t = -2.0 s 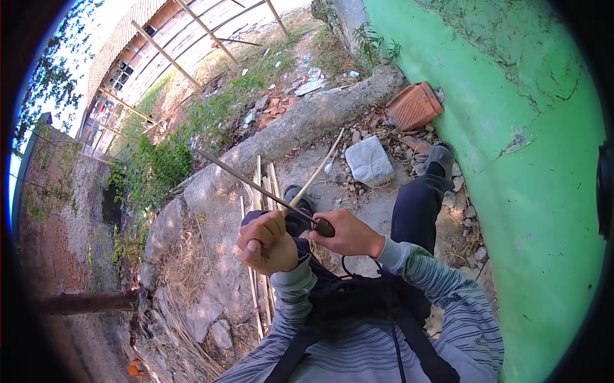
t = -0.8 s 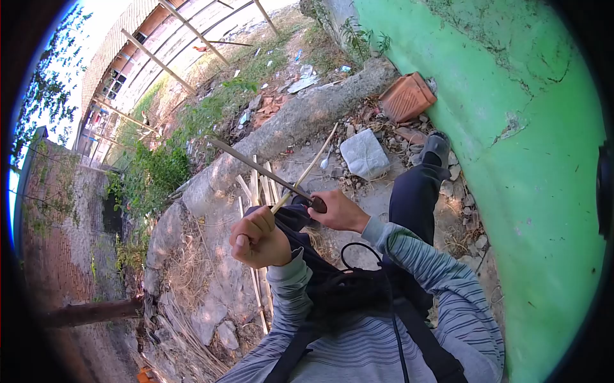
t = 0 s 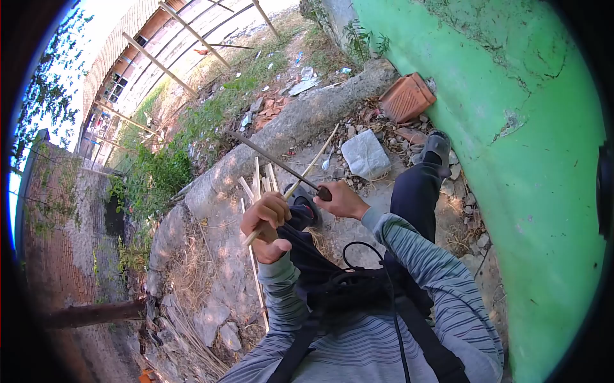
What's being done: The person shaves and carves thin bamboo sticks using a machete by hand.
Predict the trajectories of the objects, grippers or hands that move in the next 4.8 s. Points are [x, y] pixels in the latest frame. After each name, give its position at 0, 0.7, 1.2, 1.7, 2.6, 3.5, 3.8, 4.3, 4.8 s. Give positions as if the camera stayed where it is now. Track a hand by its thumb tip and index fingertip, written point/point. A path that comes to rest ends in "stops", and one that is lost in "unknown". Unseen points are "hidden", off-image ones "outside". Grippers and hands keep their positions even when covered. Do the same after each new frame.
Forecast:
machete with dark wooden handle: [288, 169] [279, 168] [279, 164] [280, 166] [317, 166] [245, 198] [244, 205] [244, 202] [254, 194]
thin bamboo strip: [297, 183] [291, 176] [274, 181] [250, 190] [253, 243] [271, 210] [270, 216] [274, 218] [267, 218]
left hand: [271, 251]/[275, 225] [226, 219]/[257, 223] [213, 215]/[246, 219] [168, 233]/[207, 234] [104, 288]/[150, 297] [119, 178]/[161, 193] [114, 195]/[161, 205] [115, 200]/[167, 212] [119, 195]/[165, 207]
right hand: [316, 200]/[319, 194] [306, 200]/[311, 195] [305, 196]/[309, 190] [306, 198]/[310, 194] [338, 211]/[348, 213] [298, 248]/[311, 274] [287, 258]/[302, 278] [281, 240]/[301, 267] [285, 238]/[305, 258]

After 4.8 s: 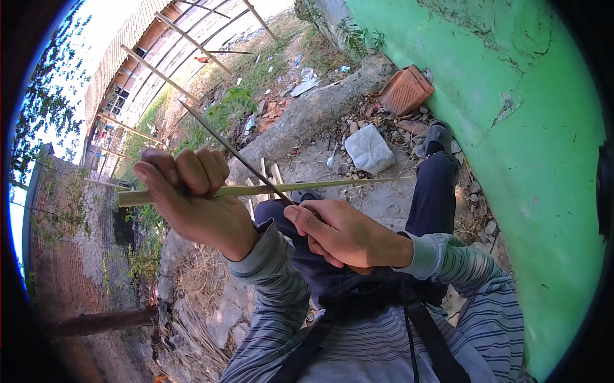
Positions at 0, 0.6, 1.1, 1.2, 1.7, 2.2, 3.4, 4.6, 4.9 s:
machete with dark wooden handle: [257, 173] [260, 173] [263, 177] [277, 174] [313, 180] [337, 183] [351, 162] [281, 202] [312, 185]
thin bamboo strip: [269, 189] [278, 185] [272, 189] [269, 189] [267, 188] [271, 186] [283, 190] [283, 216] [286, 212]
left hand: [134, 169]/[176, 181] [138, 169]/[176, 183] [137, 176]/[174, 187] [138, 173]/[174, 186] [137, 174]/[172, 190] [139, 171]/[171, 186] [135, 240]/[176, 227] [140, 264]/[180, 257] [142, 266]/[183, 257]
right hand: [287, 212]/[308, 235] [291, 211]/[309, 236] [300, 216]/[321, 236] [313, 210]/[330, 232] [331, 196]/[342, 223] [347, 195]/[356, 215] [368, 203]/[382, 213] [318, 236]/[328, 249] [338, 216]/[346, 236]

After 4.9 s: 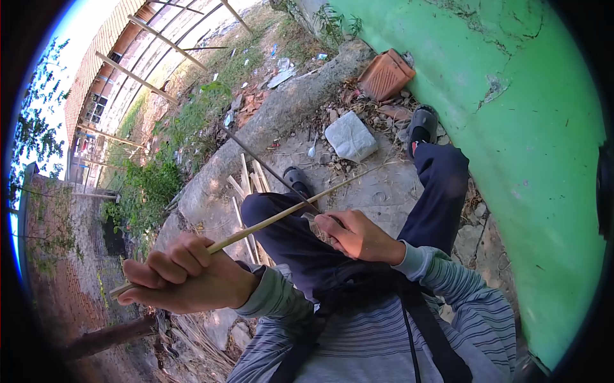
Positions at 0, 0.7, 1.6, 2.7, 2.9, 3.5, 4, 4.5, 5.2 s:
machete with dark wooden handle: [290, 187] [304, 185] [319, 177] [361, 180] [359, 172] [359, 173] [353, 174] [367, 174] [369, 178]
thin bamboo strip: [261, 225] [255, 225] [265, 216] [274, 216] [273, 215] [273, 218] [271, 213] [274, 214] [268, 225]
left hand: [122, 300]/[160, 286] [123, 295]/[159, 281] [126, 293]/[161, 282] [131, 297]/[161, 287] [134, 299]/[163, 288] [134, 300]/[164, 290] [134, 295]/[161, 285] [136, 299]/[164, 288] [121, 297]/[144, 292]
right hand: [320, 219]/[330, 238] [333, 208]/[346, 229] [348, 211]/[357, 210] [369, 206]/[374, 207] [373, 201]/[380, 204] [373, 203]/[378, 204] [368, 201]/[372, 202] [379, 204]/[383, 205] [381, 209]/[385, 211]

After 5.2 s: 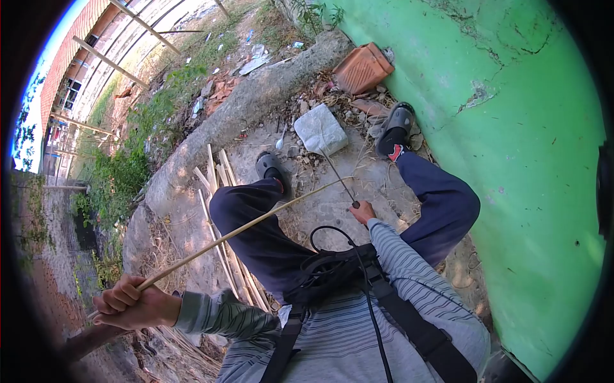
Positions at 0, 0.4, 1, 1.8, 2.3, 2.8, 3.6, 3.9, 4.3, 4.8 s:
machete with dark wooden handle: [338, 175] [342, 170] [336, 177] [364, 171] [357, 161] [290, 177] [298, 177] [290, 183] [293, 182] [298, 179]
thin bamboo strip: [230, 235] [229, 245] [224, 256] [222, 241] [211, 237] [217, 230] [224, 240] [226, 239] [226, 239] [219, 244]
left hand: [95, 320]/[115, 313] [83, 330]/[102, 328] [77, 329]/[93, 331] [87, 343]/[100, 337] [94, 329]/[116, 314] [103, 347]/[129, 325] [114, 360]/[139, 337] [115, 360]/[143, 338] [120, 362]/[145, 341] [111, 348]/[137, 331]
right hand: [350, 208]/[354, 210] [351, 202]/[355, 204] [351, 205]/[355, 204] [362, 195]/[366, 200] [356, 191]/[361, 199] [311, 211]/[319, 209] [317, 209]/[322, 209] stops

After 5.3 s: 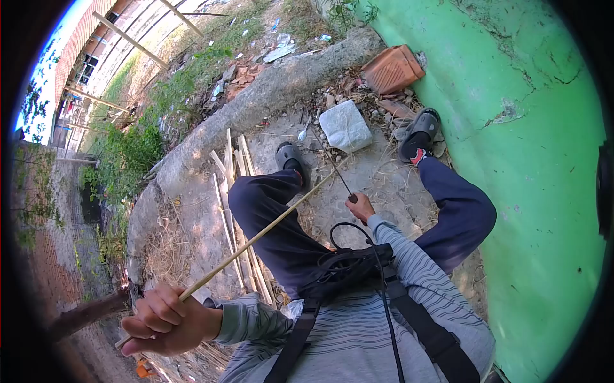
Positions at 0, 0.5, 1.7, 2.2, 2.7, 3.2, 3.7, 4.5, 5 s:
machete with dark wooden handle: [337, 170] [348, 178] [310, 200] [322, 179] [293, 192] [247, 168] [281, 161] [294, 158] [308, 158]
thin bamboo strip: [249, 243] [254, 239] [272, 264] [264, 250] [245, 237] [208, 209] [210, 200] [215, 191] [208, 189]
left hand: [121, 349]/[153, 332] [129, 359]/[161, 339] outside/[185, 358] [137, 372]/[166, 342] [104, 340]/[143, 315] [50, 270]/[100, 236] [85, 160]/[100, 227] [92, 172]/[98, 210] [88, 177]/[99, 219]
right hand: [345, 201]/[350, 202] [356, 207]/[360, 207] [344, 214]/[359, 223] [345, 199]/[358, 215] [335, 200]/[359, 211] [316, 238]/[326, 227] [328, 218]/[335, 210] [332, 203]/[338, 199] [337, 201]/[342, 197]

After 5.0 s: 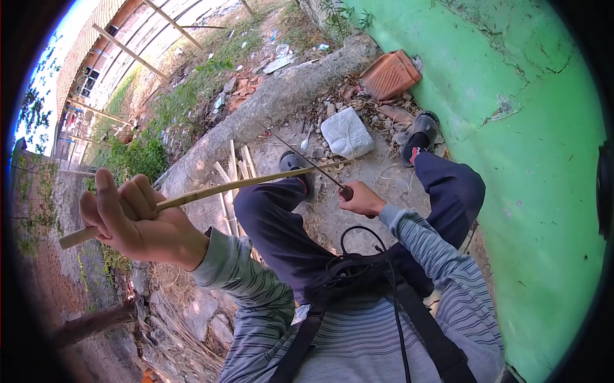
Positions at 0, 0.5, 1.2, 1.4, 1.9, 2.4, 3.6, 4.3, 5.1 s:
machete with dark wooden handle: [312, 164] [325, 167] [348, 158] [355, 149] [399, 99] [386, 70] [323, 196] [333, 197] [344, 189]
thin bamboo strip: [219, 189] [218, 199] [240, 237] [270, 238] [301, 194] [305, 183] [357, 170] [357, 177] [363, 183]
left hand: [102, 175]/[111, 215] [104, 188]/[113, 224] [111, 282]/[126, 300] [132, 320]/[149, 329] [190, 286]/[197, 282] [274, 258]/[261, 249] [335, 211]/[339, 220] [335, 222]/[335, 230] [335, 227]/[331, 237]
right hand: [341, 205]/[346, 201] [345, 202]/[350, 199] [346, 185]/[353, 193] [346, 177]/[346, 185] [364, 134]/[376, 137] [352, 111]/[369, 122] [352, 222]/[358, 217] [363, 220]/[364, 216] [368, 213]/[369, 209]

